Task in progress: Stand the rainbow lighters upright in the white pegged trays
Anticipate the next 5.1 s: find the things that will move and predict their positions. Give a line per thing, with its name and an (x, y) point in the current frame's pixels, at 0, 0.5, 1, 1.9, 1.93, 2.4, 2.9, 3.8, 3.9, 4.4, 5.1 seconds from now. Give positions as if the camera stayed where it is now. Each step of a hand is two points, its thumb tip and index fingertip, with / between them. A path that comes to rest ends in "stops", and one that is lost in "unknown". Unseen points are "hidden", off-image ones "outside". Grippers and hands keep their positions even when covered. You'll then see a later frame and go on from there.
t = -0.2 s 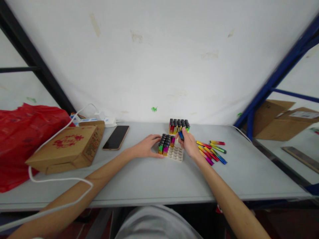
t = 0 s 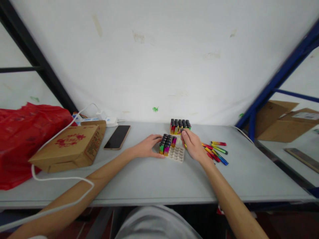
blue and yellow lighter: (183, 140) (175, 141) (174, 142) (174, 142) (174, 142) (174, 142) (174, 142) (174, 142) (174, 142) (174, 142) hidden
red and yellow lighter: (207, 145) (207, 145) (206, 140) (204, 133) (204, 132) (196, 133) (193, 135) (187, 137) (187, 138) (177, 145) (173, 146)
right hand: (181, 131)/(179, 138) (174, 141)/(177, 145) (179, 137)/(185, 145) (200, 131)/(200, 132) (200, 130)/(200, 131) (193, 129)/(196, 136) unknown

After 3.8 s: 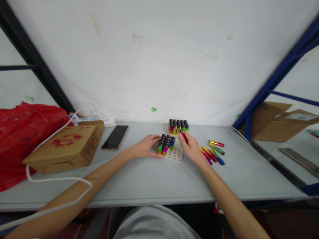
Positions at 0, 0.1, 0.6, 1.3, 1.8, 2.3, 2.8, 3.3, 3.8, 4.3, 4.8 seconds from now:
red and yellow lighter: (185, 137) (185, 138) (175, 145) (171, 146) (171, 147) (171, 147) (171, 147) (171, 147) (171, 147) (171, 147) hidden
silver and yellow lighter: (190, 137) (190, 137) (190, 137) (190, 137) (191, 139) (199, 133) (188, 135) (185, 140) (184, 140) (179, 145) (172, 150)
right hand: (178, 134)/(181, 142) (178, 135)/(181, 142) (172, 143)/(179, 149) (171, 143)/(178, 149) (191, 142)/(193, 144) (198, 128)/(200, 131) (185, 133)/(185, 135) (178, 137)/(188, 148) (178, 138)/(185, 147) (175, 141)/(178, 146) (170, 149)/(174, 149)

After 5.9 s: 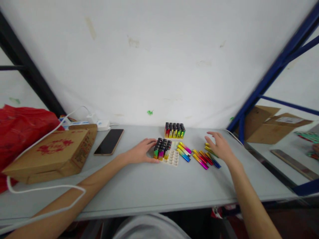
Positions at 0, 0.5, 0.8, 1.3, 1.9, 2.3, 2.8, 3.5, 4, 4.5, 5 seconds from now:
white pegged tray with lighters: (167, 153) (166, 152) (165, 151) (164, 151) (165, 150) (165, 150) (165, 149) (164, 149) (164, 149) (164, 149) (161, 150)
green and yellow lighter: (211, 150) (202, 146) (199, 145) (202, 147) stops
magenta and yellow lighter: (200, 162) (200, 162) (200, 162) (190, 153) (202, 143) (193, 128) (185, 140) (182, 142) (170, 151) (164, 152) (164, 152)
red and yellow lighter: (206, 158) (196, 154) (193, 151) stops
red and gold lighter: (200, 156) (194, 155) stops
red and yellow lighter: (209, 145) (199, 140) stops
right hand: (204, 136)/(204, 134) (193, 146)/(194, 140) (199, 135)/(197, 135) (190, 166)/(196, 167) (206, 154)/(207, 155) (190, 127)/(189, 132) (174, 136)/(180, 148) (171, 141)/(175, 149) (166, 150)/(172, 156) (177, 142)/(181, 150) (189, 139)/(189, 142)

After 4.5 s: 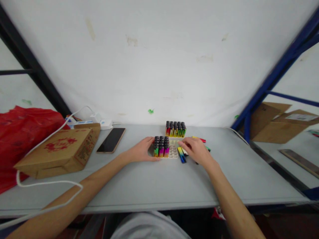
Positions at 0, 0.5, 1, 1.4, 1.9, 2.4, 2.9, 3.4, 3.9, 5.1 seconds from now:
blue and yellow lighter: (181, 155) (181, 155) (180, 154) (183, 155) (185, 135) (190, 136) (187, 138) (187, 142) (185, 143) (170, 141)
right hand: (178, 142)/(182, 149) (191, 138)/(192, 142) (179, 164)/(176, 148) (175, 151)/(178, 145) (186, 135)/(191, 137) (185, 134)/(185, 131) (178, 133)/(183, 144) (181, 140)/(183, 147) (180, 141)/(182, 147) (168, 146)/(169, 145)

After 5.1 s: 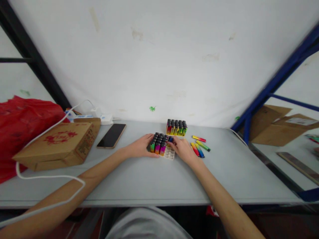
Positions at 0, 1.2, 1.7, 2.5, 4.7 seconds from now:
green and yellow lighter: (203, 145) (203, 145) (203, 145) (206, 130) (179, 141)
right hand: (168, 144)/(169, 143) (202, 147)/(202, 145) (209, 147)/(208, 144) (206, 128)/(206, 128) (178, 133)/(172, 140)

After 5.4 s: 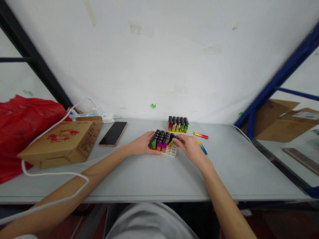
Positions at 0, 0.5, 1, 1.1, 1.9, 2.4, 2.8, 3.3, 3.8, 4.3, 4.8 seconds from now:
red and yellow lighter: (197, 146) (197, 146) (197, 146) (197, 146) (199, 141) (197, 134) (198, 125) (192, 133) (187, 139) (186, 139) (178, 142)
right hand: (173, 139)/(175, 146) (171, 142)/(173, 147) (201, 142)/(199, 140) (200, 144)/(198, 140) (197, 143)/(192, 134) (201, 131)/(200, 130) (200, 128)/(204, 129) (184, 128)/(185, 135) (178, 135)/(187, 146) (179, 137)/(185, 146) (174, 137)/(180, 144)

